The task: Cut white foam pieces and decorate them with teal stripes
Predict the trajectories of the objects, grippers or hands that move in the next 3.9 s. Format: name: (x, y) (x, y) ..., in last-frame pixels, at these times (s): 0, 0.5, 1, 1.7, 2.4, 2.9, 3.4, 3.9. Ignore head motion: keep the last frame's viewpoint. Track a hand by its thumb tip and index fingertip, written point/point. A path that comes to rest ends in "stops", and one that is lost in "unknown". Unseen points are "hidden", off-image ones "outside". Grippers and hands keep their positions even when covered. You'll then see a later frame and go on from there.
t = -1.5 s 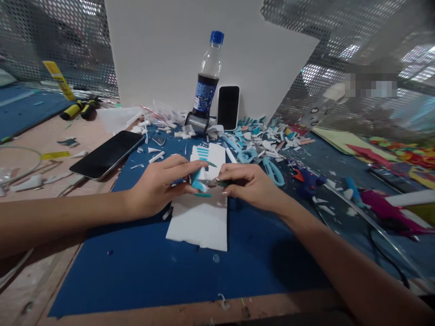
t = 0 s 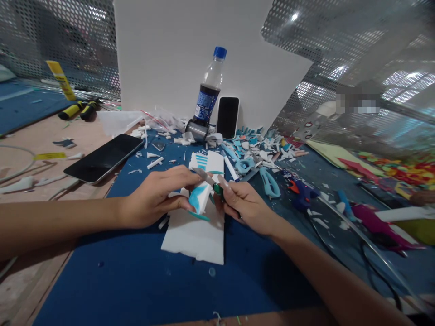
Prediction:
white foam piece with teal trim: (200, 198) (199, 207) (197, 217) (195, 209) (195, 208) (195, 202) stops
green-handled craft knife: (215, 187) (217, 193) (212, 199) stops
left hand: (197, 209)/(202, 189) (196, 211)/(202, 195) (197, 228)/(197, 202) (191, 211)/(196, 201) (191, 208)/(200, 196) (192, 198)/(203, 189) (191, 198)/(205, 188) (195, 201)/(204, 192)
right hand: (222, 185)/(219, 209) (223, 192)/(221, 219) (217, 194)/(220, 226) (217, 189)/(220, 225) (214, 192)/(224, 224) (216, 191)/(223, 219) (215, 193)/(223, 222) (215, 194)/(223, 223)

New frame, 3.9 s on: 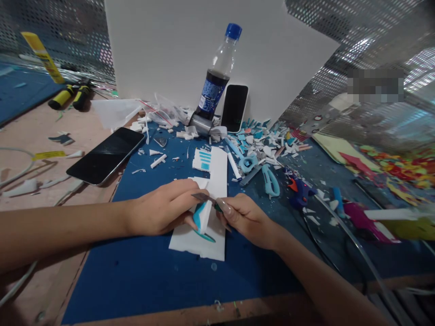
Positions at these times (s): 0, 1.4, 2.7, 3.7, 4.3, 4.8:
left hand: (201, 214)/(210, 204) (203, 216)/(213, 205) (202, 238)/(208, 204) (206, 214)/(218, 201) (201, 220)/(210, 198) (204, 211)/(214, 199)

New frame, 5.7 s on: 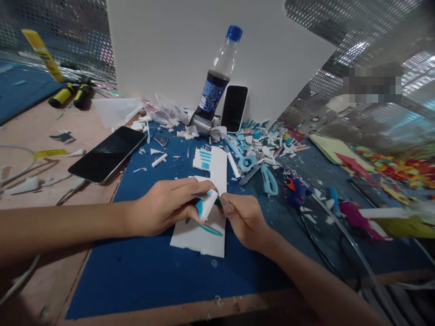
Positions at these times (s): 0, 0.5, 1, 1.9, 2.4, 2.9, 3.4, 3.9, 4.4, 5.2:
white foam piece with teal trim: (207, 206) (209, 209) (209, 206) (204, 194) (205, 198) (205, 197) (205, 199) stops
green-handled craft knife: (219, 201) (217, 205) (220, 203) (216, 190) (212, 191) (213, 191) (211, 191) (208, 194) (213, 192) (208, 194)
left hand: (206, 216)/(217, 195) (208, 213)/(216, 205) (207, 216)/(210, 199) (209, 205)/(202, 184) (208, 207)/(205, 194) (208, 204)/(209, 190) (208, 205)/(205, 200) stops
right hand: (224, 202)/(225, 218) (219, 207)/(225, 224) (223, 202)/(225, 219) (221, 193)/(219, 210) (220, 195)/(217, 213) (221, 194)/(216, 213) (217, 196)/(218, 216) (215, 198)/(218, 217) (219, 194)/(218, 212) (215, 198)/(216, 215)

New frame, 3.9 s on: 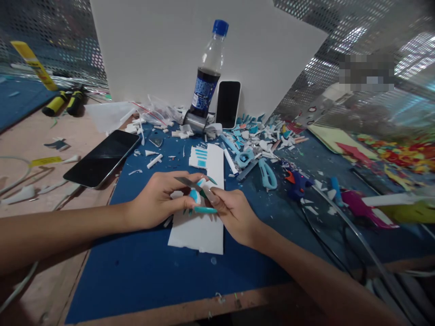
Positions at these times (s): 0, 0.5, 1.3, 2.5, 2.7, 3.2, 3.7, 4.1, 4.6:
white foam piece with teal trim: (200, 198) (200, 195) (200, 198) (199, 190) (199, 186) (198, 186) stops
green-handled craft knife: (203, 191) (208, 189) (202, 191) (212, 186) (230, 172) (230, 174) (206, 197) stops
left hand: (202, 200)/(203, 197) (201, 200)/(199, 198) (202, 201)/(202, 197) (201, 199)/(205, 177) (198, 191)/(201, 171) (202, 191)/(196, 172) (196, 205)/(203, 171) (195, 202)/(204, 171) (191, 203)/(203, 171)
right hand: (209, 195)/(214, 214) (213, 191)/(215, 208) (209, 195)/(213, 212) (219, 184)/(216, 206) (227, 177)/(224, 194) (214, 182)/(227, 190) (221, 199)/(206, 199) (217, 198)/(204, 201) (215, 200)/(204, 201)

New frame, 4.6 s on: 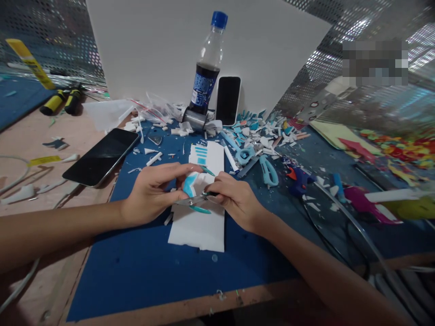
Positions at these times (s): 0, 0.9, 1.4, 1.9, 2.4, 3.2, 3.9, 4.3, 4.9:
green-handled craft knife: (205, 196) (205, 195) (205, 194) (205, 194) (206, 198) (204, 196) (201, 195) (214, 180) (231, 170)
left hand: (191, 200)/(202, 168) (193, 195)/(205, 166) (196, 198)/(206, 168) (196, 198)/(206, 169) (195, 198)/(208, 169) (195, 196)/(208, 170) (200, 209)/(215, 175) (198, 203)/(209, 168) (198, 186)/(211, 155)
right hand: (216, 197)/(204, 199) (214, 196)/(202, 196) (211, 195)/(202, 196) (212, 193)/(201, 195) (215, 199)/(203, 199) (212, 196)/(203, 198) (212, 194)/(198, 194) (221, 187)/(211, 190) (216, 172)/(210, 177)

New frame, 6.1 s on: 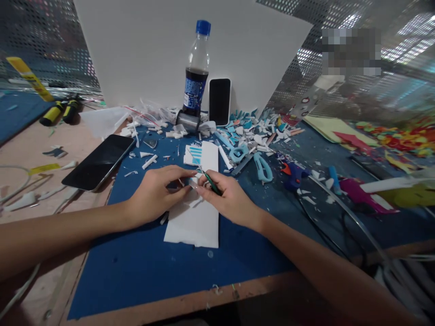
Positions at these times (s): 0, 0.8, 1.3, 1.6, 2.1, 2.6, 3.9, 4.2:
left hand: (190, 184)/(196, 175) (187, 184)/(199, 168) (185, 182)/(201, 165) (188, 184)/(200, 167) (187, 184)/(195, 171) (192, 187)/(197, 173) (192, 187)/(197, 180) (192, 188)/(196, 178)
right hand: (195, 187)/(204, 193) (216, 185)/(209, 184) (214, 183)/(209, 187) (212, 185)/(208, 188) (213, 185)/(207, 186) (214, 186)/(209, 190) (213, 185)/(212, 192) (211, 188)/(210, 193)

